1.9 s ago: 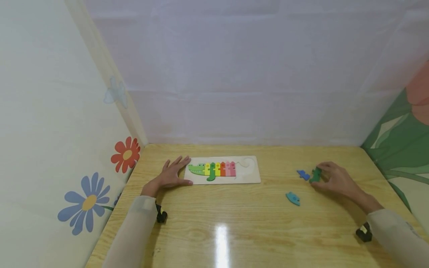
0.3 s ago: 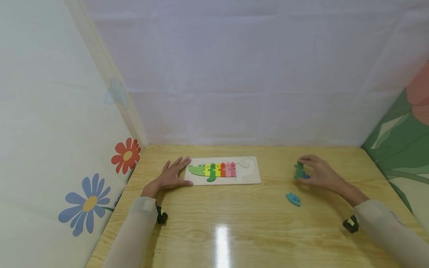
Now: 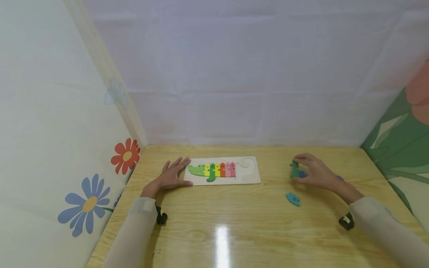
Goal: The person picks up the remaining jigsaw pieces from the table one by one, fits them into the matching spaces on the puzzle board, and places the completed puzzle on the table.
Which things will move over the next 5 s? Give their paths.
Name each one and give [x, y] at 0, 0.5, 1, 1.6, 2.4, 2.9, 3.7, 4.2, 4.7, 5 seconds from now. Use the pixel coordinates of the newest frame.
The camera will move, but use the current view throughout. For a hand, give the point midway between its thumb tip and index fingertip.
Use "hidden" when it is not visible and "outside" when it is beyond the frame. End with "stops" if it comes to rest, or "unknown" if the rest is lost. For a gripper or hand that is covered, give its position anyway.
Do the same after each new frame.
dark green crocodile leg puzzle piece: [295, 170] [288, 168] [280, 167] [271, 166] [259, 167] [253, 167] [246, 169] [242, 171] [240, 172] [238, 172]
right hand: [286, 169] [279, 167] [272, 167] [263, 165] [250, 166] [244, 166] [237, 169] [233, 171] [231, 172] [230, 172]

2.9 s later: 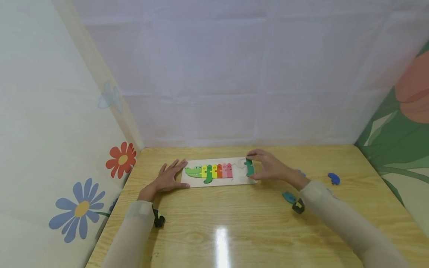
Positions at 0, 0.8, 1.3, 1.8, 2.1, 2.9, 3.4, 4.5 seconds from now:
dark green crocodile leg puzzle piece: [250, 167] [243, 170] [239, 171] [237, 172] stops
right hand: [241, 167] [233, 170] [230, 171] [228, 172] stops

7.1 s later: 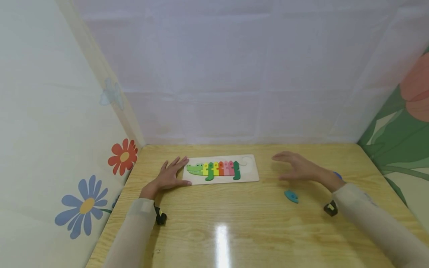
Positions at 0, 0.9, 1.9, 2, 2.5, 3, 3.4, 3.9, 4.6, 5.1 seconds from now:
right hand: [269, 168] [283, 171] [290, 174] [290, 174] [291, 174] [291, 174] [291, 174] [291, 174] stops

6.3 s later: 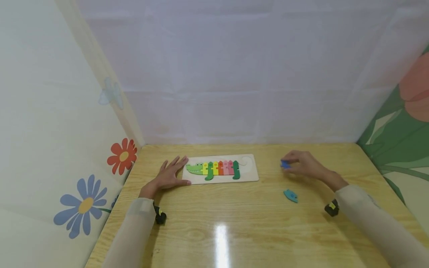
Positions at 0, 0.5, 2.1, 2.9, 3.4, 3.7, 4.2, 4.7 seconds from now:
blue notched puzzle piece: [286, 165] [280, 164] [260, 163] [251, 164] [247, 166] [245, 166] stops
right hand: [276, 166] [270, 165] [250, 165] [241, 166] [237, 167] [235, 167] stops

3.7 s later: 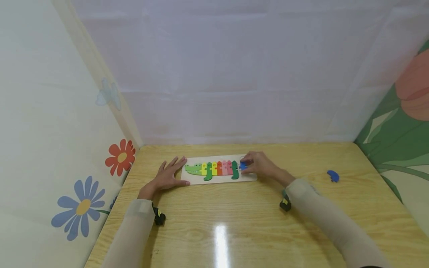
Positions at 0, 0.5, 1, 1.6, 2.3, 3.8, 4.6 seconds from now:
right hand: [234, 168] [232, 168] [231, 169] [231, 169] [232, 169] [251, 170] [266, 176]

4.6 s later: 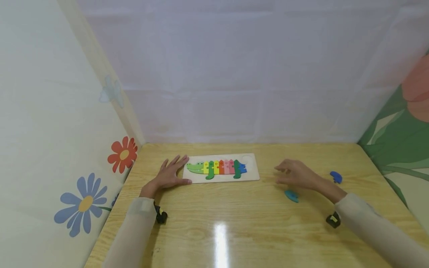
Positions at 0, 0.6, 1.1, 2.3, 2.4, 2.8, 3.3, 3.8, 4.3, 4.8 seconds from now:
turquoise puzzle piece: [292, 196] [292, 196] [291, 195] [286, 188] [286, 186] [284, 183] [285, 182] [284, 182] stops
right hand: [268, 176] [276, 186] [280, 193] [280, 188] [279, 187] [277, 184] [276, 183] [274, 184] stops

